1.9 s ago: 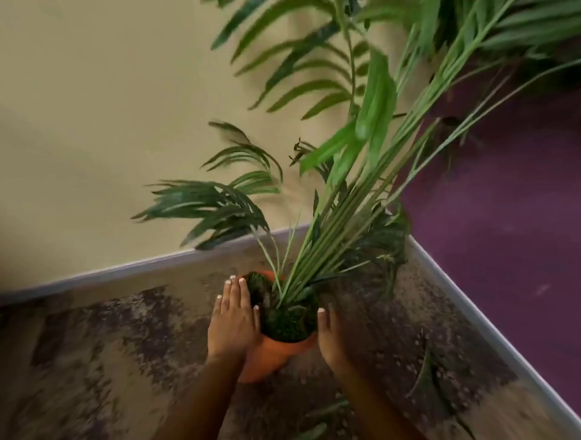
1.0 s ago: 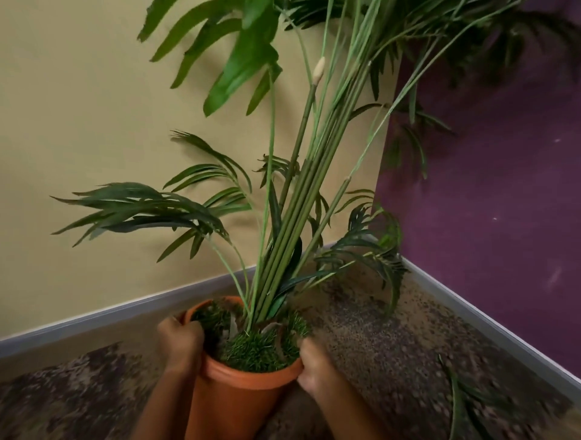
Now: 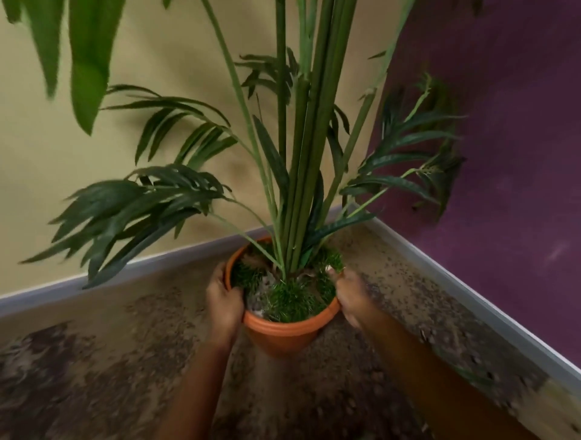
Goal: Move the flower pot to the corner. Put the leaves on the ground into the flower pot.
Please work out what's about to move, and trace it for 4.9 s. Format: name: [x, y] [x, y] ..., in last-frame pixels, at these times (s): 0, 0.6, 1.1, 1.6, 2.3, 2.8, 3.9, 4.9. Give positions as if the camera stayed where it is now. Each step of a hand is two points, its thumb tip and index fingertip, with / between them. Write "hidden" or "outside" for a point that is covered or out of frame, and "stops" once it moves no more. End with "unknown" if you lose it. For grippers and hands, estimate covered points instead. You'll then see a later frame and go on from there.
broad light green leaf: outside outside outside outside [252, 294] [258, 291] [249, 269] [246, 292]
narrow green leaf: outside outside outside [337, 375] [272, 271] [273, 292] hidden [259, 279]
left hand: [235, 292]/[230, 262] [288, 374]/[258, 332] outside [292, 385]/[284, 394] [224, 291]/[211, 268] [267, 299]/[265, 288] [260, 279]/[249, 252] [361, 405]/[359, 367]
right hand: [327, 267]/[332, 261] [331, 358]/[329, 345] outside/[331, 427] [368, 392]/[361, 384] [296, 296]/[286, 272] [305, 344]/[290, 318] [266, 321]/[266, 288] [370, 408]/[361, 372]

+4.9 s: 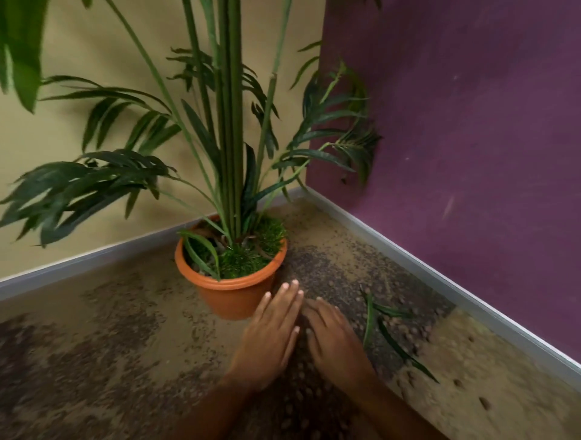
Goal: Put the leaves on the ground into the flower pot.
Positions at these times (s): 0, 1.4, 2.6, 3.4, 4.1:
slender curved green leaf: [369, 322] [347, 320] [273, 286] [277, 278] [309, 245]
dark green leaf sprig: [389, 331] [377, 308] [270, 242] stops
left hand: [298, 332]/[300, 308] [333, 343]/[342, 330] [258, 300]/[268, 280] [253, 279]/[264, 267] [220, 245]/[213, 223]
right hand: [309, 339]/[302, 313] [395, 312]/[388, 304] [268, 226]/[267, 220] [292, 247]/[283, 235] [306, 245]/[308, 246]

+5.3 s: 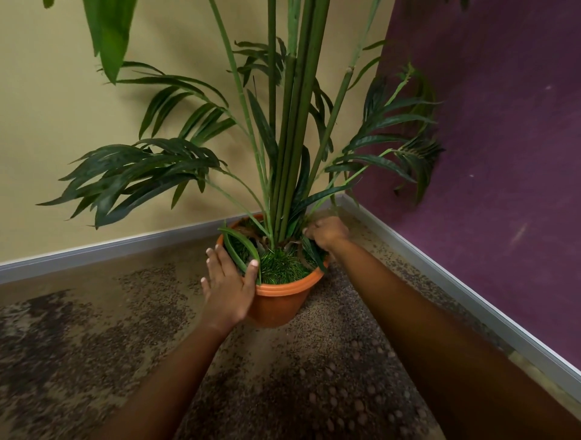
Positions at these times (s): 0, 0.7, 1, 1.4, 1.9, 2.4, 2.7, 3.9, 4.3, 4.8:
broad light green leaf: [234, 253] [240, 245] [231, 240] [230, 233] [193, 304] [193, 304] [193, 304] [245, 270] [237, 216] [258, 219]
left hand: [252, 259]/[218, 240] [276, 260]/[231, 239] [235, 255]/[228, 236] [251, 251]/[221, 233] [271, 337]/[237, 305] [239, 362]/[233, 330] [175, 320]/[174, 286] [222, 255]/[236, 253] [245, 275]/[240, 246] [256, 308]/[237, 266]
right hand: [303, 228]/[307, 232] [318, 216]/[318, 223] [320, 221]/[320, 223] [343, 246]/[343, 237] [333, 380]/[332, 357] [305, 398]/[305, 365] [283, 374]/[283, 348] [258, 280]/[261, 275] [256, 231]/[248, 223] [258, 239]/[266, 237]

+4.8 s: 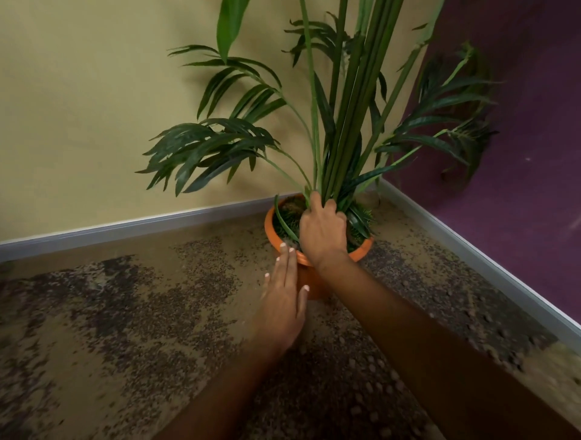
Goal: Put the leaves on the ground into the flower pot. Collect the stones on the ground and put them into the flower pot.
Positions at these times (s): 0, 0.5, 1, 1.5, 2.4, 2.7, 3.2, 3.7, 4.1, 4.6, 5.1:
handful of brown pebbles: hidden hidden [370, 400] [364, 390] [345, 348] [325, 314] [302, 219] [308, 226] [308, 226] [308, 226] hidden
handful of brown pebbles: hidden hidden hidden hidden hidden hidden hidden hidden [350, 344] [355, 332] [331, 346]
left hand: [306, 278]/[289, 239] [333, 349]/[313, 307] [379, 430]/[367, 355] [356, 392]/[365, 364] [346, 334]/[366, 340] [327, 289]/[343, 289] [305, 206]/[313, 203] [341, 304]/[354, 271] [271, 365]/[269, 327] [301, 350]/[312, 326] [318, 345]/[330, 350]
right hand: [308, 216]/[314, 214] [350, 277]/[340, 255] [362, 389]/[376, 347] [374, 400]/[363, 356] [347, 337]/[342, 330] [330, 300]/[313, 283] [376, 309]/[365, 292] [343, 409]/[333, 388] outside [357, 329]/[349, 321] [333, 347]/[330, 343]

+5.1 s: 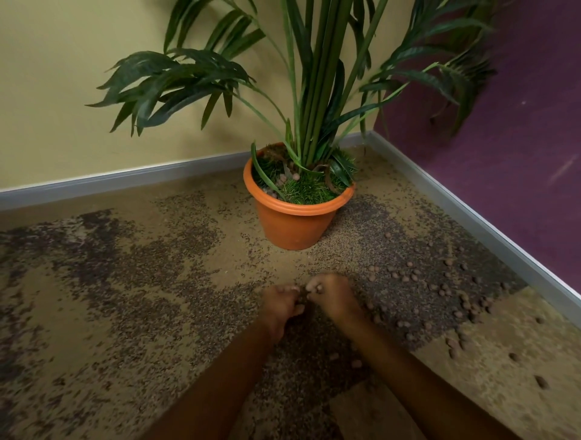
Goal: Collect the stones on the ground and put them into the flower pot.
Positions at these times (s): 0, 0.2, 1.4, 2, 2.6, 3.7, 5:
handful of brown pebbles: [310, 290] [306, 281] [290, 179] [290, 179] [290, 179] hidden hidden
handful of brown pebbles: hidden [357, 360] [357, 360] [371, 365] [354, 352] [285, 179] [281, 182]
handful of brown pebbles: hidden hidden hidden hidden hidden [367, 313] [410, 328]
left hand: [297, 289]/[307, 293] [301, 283]/[314, 281] [347, 290]/[332, 255] [358, 361]/[361, 336] [337, 339]/[350, 336] [279, 171]/[306, 162] [336, 319]/[336, 278]
right hand: [312, 291]/[309, 288] [305, 274]/[297, 271] [376, 338]/[381, 317] [357, 380]/[372, 338] [365, 353]/[355, 347] [369, 307]/[356, 305] [405, 323]/[411, 314]

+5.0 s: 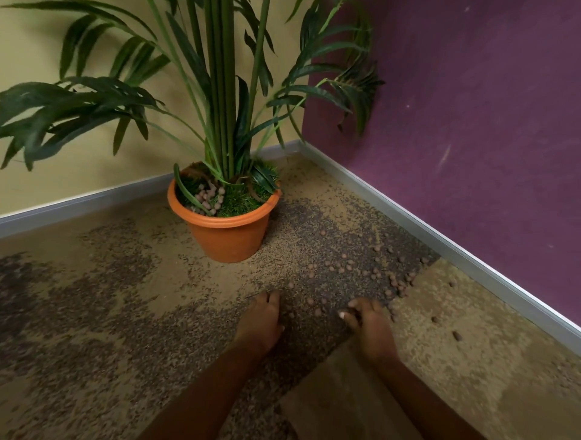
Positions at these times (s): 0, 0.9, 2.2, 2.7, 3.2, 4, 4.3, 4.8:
handful of brown pebbles: [350, 314] [322, 309] [211, 193] stops
handful of brown pebbles: [343, 267] [343, 267] [343, 267] [343, 267] [343, 267] [343, 267] [340, 264] [349, 299]
left hand: [281, 321]/[278, 282] [289, 314]/[298, 297] [188, 165]/[214, 153] [220, 181]/[224, 182] [319, 325]/[297, 287] [325, 283]/[319, 252] [326, 281]/[331, 262] [302, 303]/[310, 288]
right hand: [342, 311]/[348, 301] [318, 313]/[314, 307] [309, 296]/[300, 290] [331, 317]/[319, 313] [355, 325]/[376, 300] [328, 277]/[332, 253] [340, 278]/[336, 265] [340, 304]/[339, 289]

